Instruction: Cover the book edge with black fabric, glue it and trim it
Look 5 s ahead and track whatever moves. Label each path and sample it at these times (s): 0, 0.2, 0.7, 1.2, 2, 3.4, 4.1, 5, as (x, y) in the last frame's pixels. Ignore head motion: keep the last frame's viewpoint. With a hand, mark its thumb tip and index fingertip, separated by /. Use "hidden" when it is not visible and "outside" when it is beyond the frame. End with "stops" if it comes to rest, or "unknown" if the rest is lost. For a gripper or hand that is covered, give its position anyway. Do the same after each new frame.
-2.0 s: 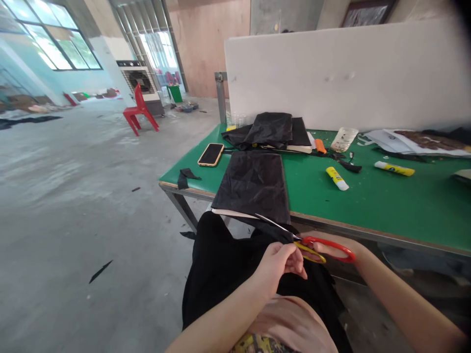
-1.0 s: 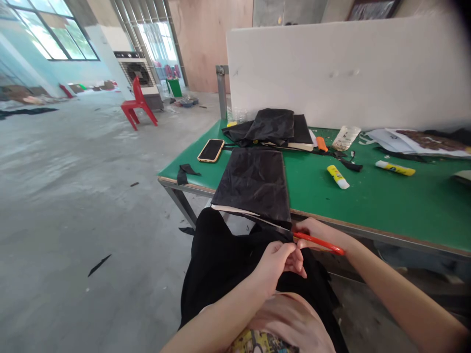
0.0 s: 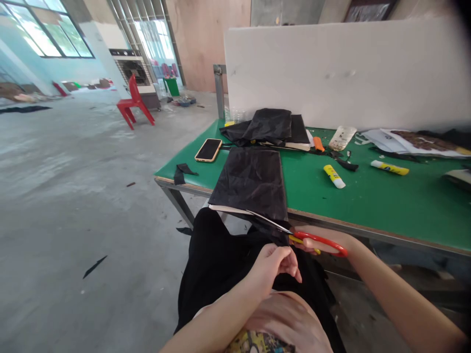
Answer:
red and yellow handled scissors: (297, 235) (289, 233) (287, 232) (289, 237) (281, 232) (293, 240) (269, 229) (338, 263)
black fabric strip: (275, 235) (273, 236) (273, 236) (274, 237) (270, 239) (272, 241) (270, 242) (121, 256)
left hand: (291, 249)/(295, 268) (291, 249)/(295, 269) (292, 250)/(295, 269) (292, 251)/(295, 272) (288, 256)/(290, 276) (293, 262)/(294, 280) (292, 265)/(293, 280) (145, 260)/(140, 271)
right hand: (302, 243)/(295, 247) (293, 241)/(294, 246) (288, 242)/(296, 242) (296, 247)/(295, 251) (282, 233)/(294, 245) (301, 241)/(302, 256) (271, 233)/(275, 245) (363, 282)/(328, 275)

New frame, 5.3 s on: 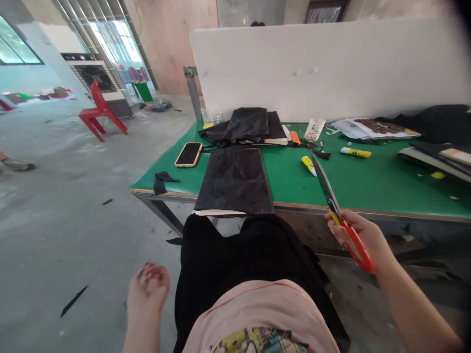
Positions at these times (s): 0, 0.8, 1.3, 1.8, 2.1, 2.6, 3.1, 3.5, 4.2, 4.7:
red and yellow handled scissors: (319, 234) (318, 214) (315, 217) (320, 226) (323, 232) (309, 222) (306, 222) (313, 224) (308, 224) (306, 225)
left hand: (148, 271)/(145, 269) (250, 215)/(254, 217) (247, 219)/(251, 224) (230, 204)/(234, 216) (225, 206)/(225, 218) (239, 218)/(245, 230) (247, 215)/(249, 222) (260, 218)/(262, 224) (269, 216)/(269, 225) (270, 215)/(267, 230)

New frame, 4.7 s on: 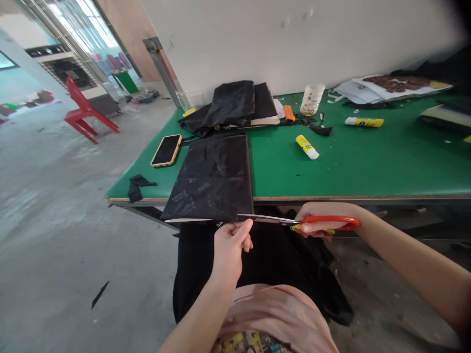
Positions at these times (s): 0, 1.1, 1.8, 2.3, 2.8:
right hand: (300, 231)/(310, 239) (308, 230)/(320, 232) (305, 232)/(325, 227) unknown

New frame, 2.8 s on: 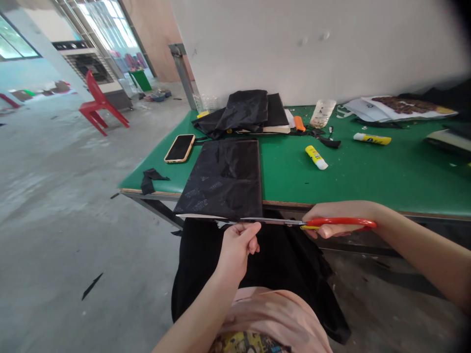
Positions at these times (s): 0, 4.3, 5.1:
red and yellow handled scissors: (306, 225) (323, 250) hidden
left hand: (261, 223)/(254, 242) (256, 229)/(259, 236) (252, 224)/(257, 232)
right hand: (317, 236)/(324, 236) (358, 275)/(313, 265) unknown

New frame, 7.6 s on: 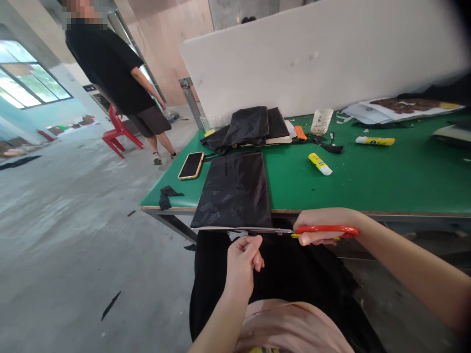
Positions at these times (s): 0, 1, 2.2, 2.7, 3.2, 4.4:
red and yellow handled scissors: (296, 232) (304, 235) (321, 253) (313, 243) (305, 236) (280, 232)
left hand: (261, 235)/(257, 249) (276, 253)/(270, 261) (241, 234)/(244, 232) (242, 231)/(242, 235) (241, 233)/(238, 239) (242, 235)/(236, 243)
right hand: (297, 246)/(317, 243) (309, 251)/(322, 248) (335, 283)/(333, 266) (325, 267)/(328, 256) (313, 256)/(322, 250) (279, 251)/(299, 238)

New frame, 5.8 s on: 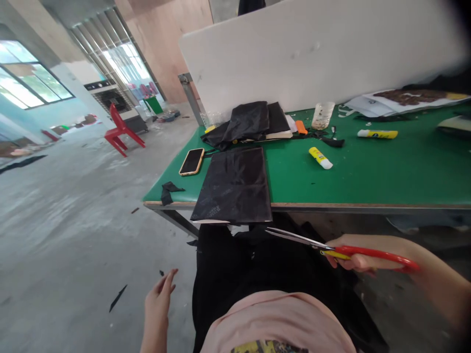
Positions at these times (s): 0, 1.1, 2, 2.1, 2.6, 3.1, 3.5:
red and yellow handled scissors: (333, 250) (313, 228) (309, 228) (310, 228) (307, 230) (311, 230) (305, 225)
left hand: (174, 271)/(175, 270) (193, 266)/(194, 266) stops
right hand: (347, 264)/(335, 266) (320, 227)/(327, 244) (316, 226)/(322, 243) (315, 227)/(322, 243) (322, 234)/(315, 247) (328, 233)/(313, 249) (317, 225)/(315, 243)

